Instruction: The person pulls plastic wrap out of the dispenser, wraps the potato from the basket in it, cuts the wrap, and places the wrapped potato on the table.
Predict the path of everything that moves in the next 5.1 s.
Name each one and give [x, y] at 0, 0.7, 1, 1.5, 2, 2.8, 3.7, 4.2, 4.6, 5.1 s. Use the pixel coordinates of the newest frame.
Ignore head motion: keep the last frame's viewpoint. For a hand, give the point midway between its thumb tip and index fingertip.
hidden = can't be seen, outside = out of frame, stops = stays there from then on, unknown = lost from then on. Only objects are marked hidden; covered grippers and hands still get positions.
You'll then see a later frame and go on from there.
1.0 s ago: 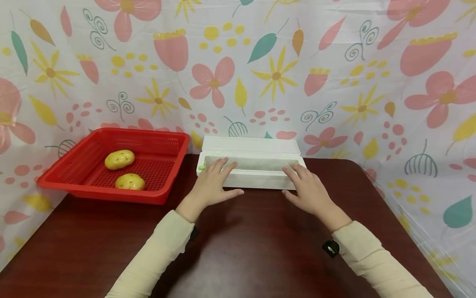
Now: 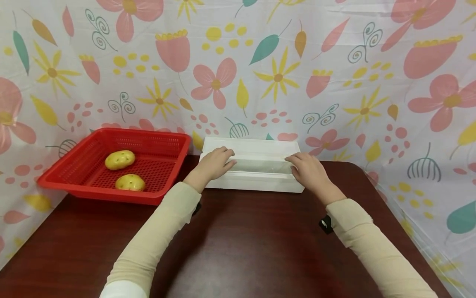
clear plastic wrap: hidden [255, 166] [255, 166] [254, 167] [254, 166] [255, 167] [256, 162] [257, 158] stops
left hand: [243, 158] [240, 160] [238, 165] [234, 168] [228, 166] [224, 167] [222, 155] [221, 145] [222, 139] [223, 140]
right hand: [297, 163] [292, 162] [290, 163] [290, 167] [293, 167] [301, 168] [308, 162] [313, 153] [318, 149] [320, 151]

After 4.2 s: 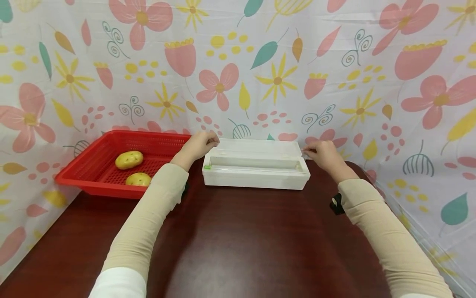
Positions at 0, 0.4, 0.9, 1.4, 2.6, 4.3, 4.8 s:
clear plastic wrap: [259, 156] [259, 153] [260, 153] [259, 155] [264, 165] [271, 200] [271, 201]
left hand: [225, 144] [225, 138] [226, 138] [223, 143] [222, 160] [215, 224] [210, 229]
right hand: [311, 151] [315, 147] [317, 148] [323, 155] [344, 171] [378, 221] unknown

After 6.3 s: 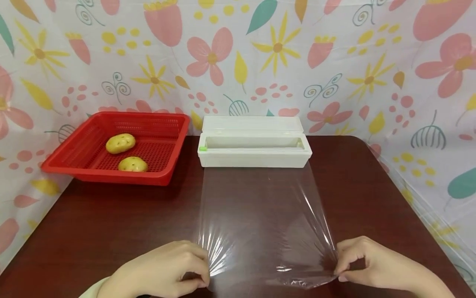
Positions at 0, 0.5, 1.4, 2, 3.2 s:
left hand: [210, 285] [214, 286] [216, 285] [220, 281] unknown
right hand: [347, 279] [332, 279] [329, 281] [333, 284] unknown

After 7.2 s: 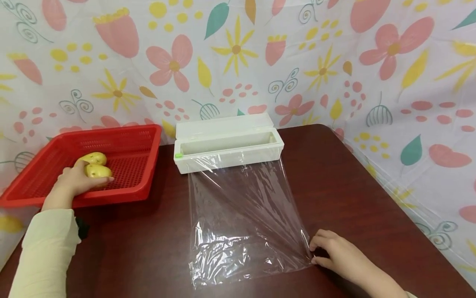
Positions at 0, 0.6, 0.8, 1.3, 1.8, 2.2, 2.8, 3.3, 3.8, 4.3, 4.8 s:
yellow potato: hidden [89, 166] [91, 163] [103, 160] [116, 160] [132, 160] [157, 166] [180, 174] [202, 185] [220, 195] [236, 212]

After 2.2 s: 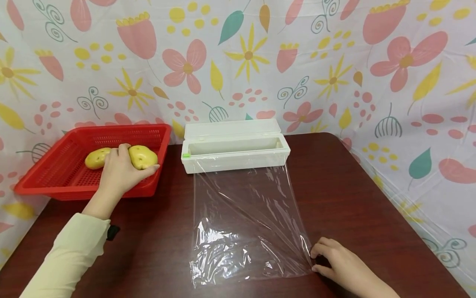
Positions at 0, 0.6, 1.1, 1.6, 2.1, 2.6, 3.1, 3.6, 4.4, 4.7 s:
yellow potato: [142, 157] [166, 164] [187, 173] [208, 185] [225, 196] [240, 214] [249, 228] [251, 234] stops
left hand: [150, 158] [174, 165] [196, 172] [218, 186] [236, 196] [252, 214] [260, 228] stops

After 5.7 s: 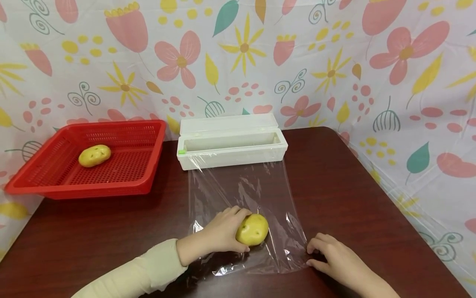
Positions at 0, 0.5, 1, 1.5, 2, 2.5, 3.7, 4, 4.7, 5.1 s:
clear plastic wrap: [244, 214] [244, 214] [243, 216] [242, 215] [243, 212] [241, 209] [238, 202] stops
yellow potato: [251, 229] [249, 230] [249, 230] [249, 230] [249, 230] [249, 230] [245, 225] stops
left hand: [257, 233] [249, 240] [240, 274] [236, 272] [235, 264] [233, 249] [237, 229] [237, 225] stops
right hand: [316, 259] [312, 260] [287, 271] [291, 268] [294, 259] [290, 243] [278, 226] [274, 223] stops

